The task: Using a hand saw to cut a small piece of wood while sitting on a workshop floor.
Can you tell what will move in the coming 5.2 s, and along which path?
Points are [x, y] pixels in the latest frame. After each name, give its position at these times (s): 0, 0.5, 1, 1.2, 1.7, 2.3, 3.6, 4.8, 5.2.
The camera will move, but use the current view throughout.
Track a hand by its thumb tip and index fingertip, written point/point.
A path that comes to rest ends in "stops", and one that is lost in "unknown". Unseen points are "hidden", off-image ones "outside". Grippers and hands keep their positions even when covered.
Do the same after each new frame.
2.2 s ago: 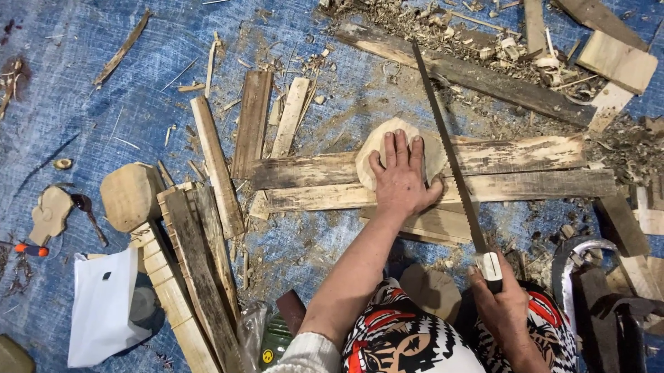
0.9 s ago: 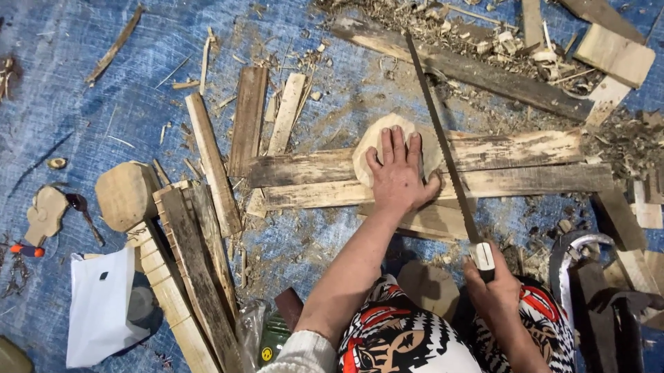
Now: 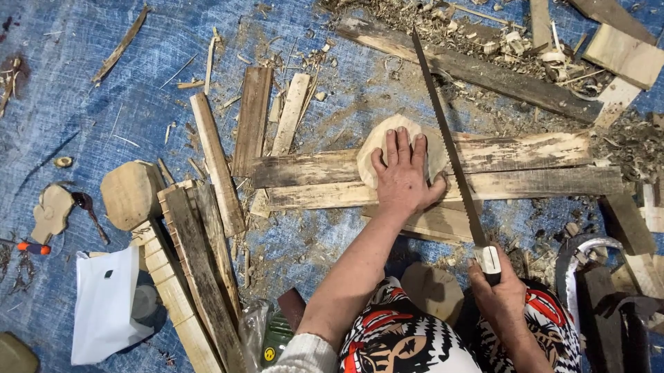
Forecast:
hand saw with black and white handle: [456, 168] [453, 162] [452, 165] [448, 152] [446, 146] [442, 129] [451, 155] [451, 148] [457, 162]
right hand: [474, 270]/[491, 245] [468, 259]/[484, 231] [461, 254]/[481, 234] [459, 245]/[479, 224] [457, 241]/[477, 222] [460, 230]/[474, 202] [471, 255]/[486, 227] [464, 247]/[485, 227] [465, 257]/[488, 238]

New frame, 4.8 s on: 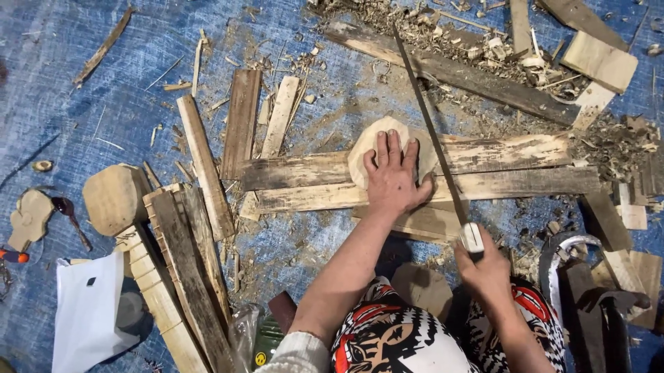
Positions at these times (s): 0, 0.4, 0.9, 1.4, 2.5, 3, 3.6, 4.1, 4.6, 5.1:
hand saw with black and white handle: [438, 150] [443, 165] [441, 165] [433, 143] [429, 165] [430, 171] [417, 144] [427, 172] [418, 154] [424, 157]
pale rounded wood piece: [391, 153] [392, 155] [391, 155] [387, 151] [372, 151] stops
left hand: [427, 177]/[411, 140] [427, 182]/[412, 143] [428, 184]/[410, 144] [423, 174]/[411, 140] [398, 161]/[382, 135] [398, 162]/[383, 135] [399, 161]/[381, 133] [401, 161]/[385, 135] stops
right hand: [451, 247]/[470, 228] [452, 256]/[473, 238] [460, 265]/[477, 240] [448, 245]/[468, 227] [457, 274]/[474, 245] [452, 271]/[470, 244] [443, 249]/[448, 224] [457, 274]/[474, 244] [451, 262]/[464, 234] [447, 259]/[466, 232]

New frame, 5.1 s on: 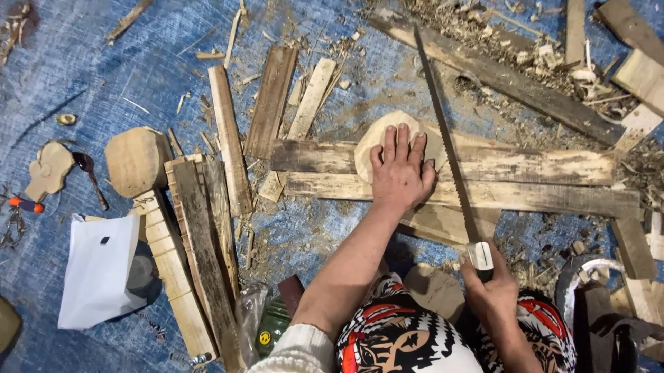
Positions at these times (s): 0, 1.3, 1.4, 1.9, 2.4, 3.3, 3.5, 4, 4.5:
hand saw with black and white handle: [452, 160] [439, 128] [449, 135] [451, 134] [459, 157] [451, 145] [454, 148] [458, 147] [458, 140]
left hand: [427, 164]/[415, 136] [426, 160]/[418, 136] [428, 162]/[423, 138] [433, 161]/[428, 139] [435, 165]/[425, 139] [430, 159]/[425, 137] [432, 161]/[428, 139] stops
right hand: [463, 267]/[485, 242] [451, 229]/[470, 210] [452, 238]/[473, 218] [453, 231]/[482, 218] [474, 271]/[489, 247] [457, 244]/[476, 225] [456, 254]/[478, 233] [470, 263]/[484, 236] [456, 240]/[481, 224]

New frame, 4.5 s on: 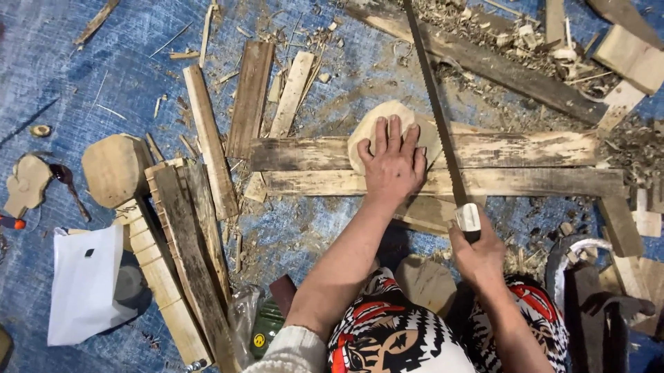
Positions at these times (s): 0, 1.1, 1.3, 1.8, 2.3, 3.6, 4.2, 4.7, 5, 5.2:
hand saw with black and white handle: [440, 121] [460, 141] [453, 138] [454, 120] [444, 136] [485, 146] [463, 169] [461, 169] [461, 166] [458, 151]
pale rounded wood piece: [393, 139] [401, 167] [404, 171] [417, 150] [417, 150] [414, 154] [409, 152] stops
left hand: [419, 145]/[414, 124] [429, 176]/[422, 153] [426, 195]/[422, 166] [436, 220]/[434, 183] [418, 205]/[424, 171] [430, 157]/[422, 132] [437, 161]/[421, 129] [440, 164]/[427, 131] stops
right hand: [444, 223]/[469, 204] [466, 242]/[483, 214] [463, 235]/[477, 210] [448, 207]/[474, 182] [511, 284]/[530, 271] [480, 249]/[502, 219] [474, 275]/[498, 249] [467, 269]/[490, 244] [469, 268]/[485, 243] [466, 260]/[490, 227]

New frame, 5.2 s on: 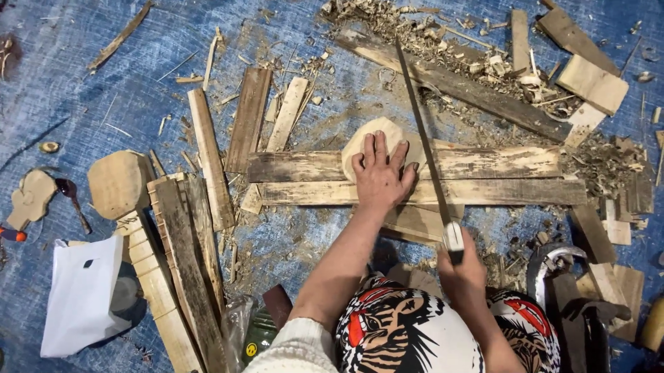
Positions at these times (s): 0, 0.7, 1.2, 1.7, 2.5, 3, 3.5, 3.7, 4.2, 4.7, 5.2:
hand saw with black and white handle: [428, 155] [432, 165] [434, 166] [435, 167] [425, 138] [426, 139] [427, 141] [430, 142] [430, 134] [425, 150] [440, 168]
left hand: [411, 168]/[401, 143] [412, 161]/[404, 144] [413, 166]/[402, 146] [411, 160]/[403, 143] [421, 186]/[410, 148] [417, 183]/[406, 144] stops
right hand: [440, 256]/[461, 226] [437, 253]/[459, 238] [448, 270]/[470, 245] [439, 262]/[459, 237] [435, 231]/[452, 209] [438, 238]/[455, 213] [443, 236]/[456, 210] [438, 236]/[455, 213] [440, 235]/[458, 210] [440, 255]/[461, 227] [455, 269]/[479, 242]

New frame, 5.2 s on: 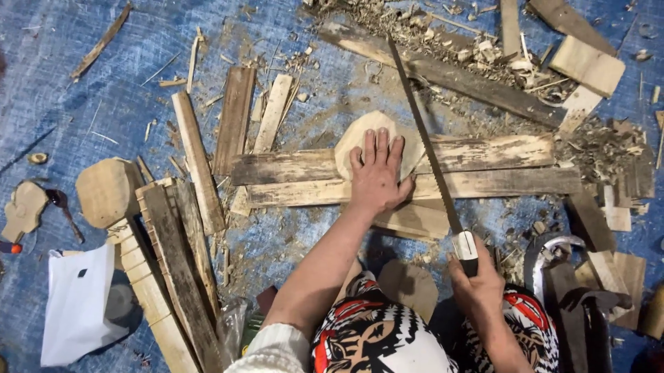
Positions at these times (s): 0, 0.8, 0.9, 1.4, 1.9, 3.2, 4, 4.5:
hand saw with black and white handle: [433, 161] [429, 162] [426, 151] [419, 137] [419, 137] [427, 152] [423, 139] [420, 129]
right hand: [453, 264]/[476, 235] [451, 263]/[464, 237] [443, 254]/[463, 226] [437, 235]/[458, 211] [435, 229]/[456, 209] [445, 252]/[461, 225] [438, 232]/[454, 211] [434, 226]/[450, 201]

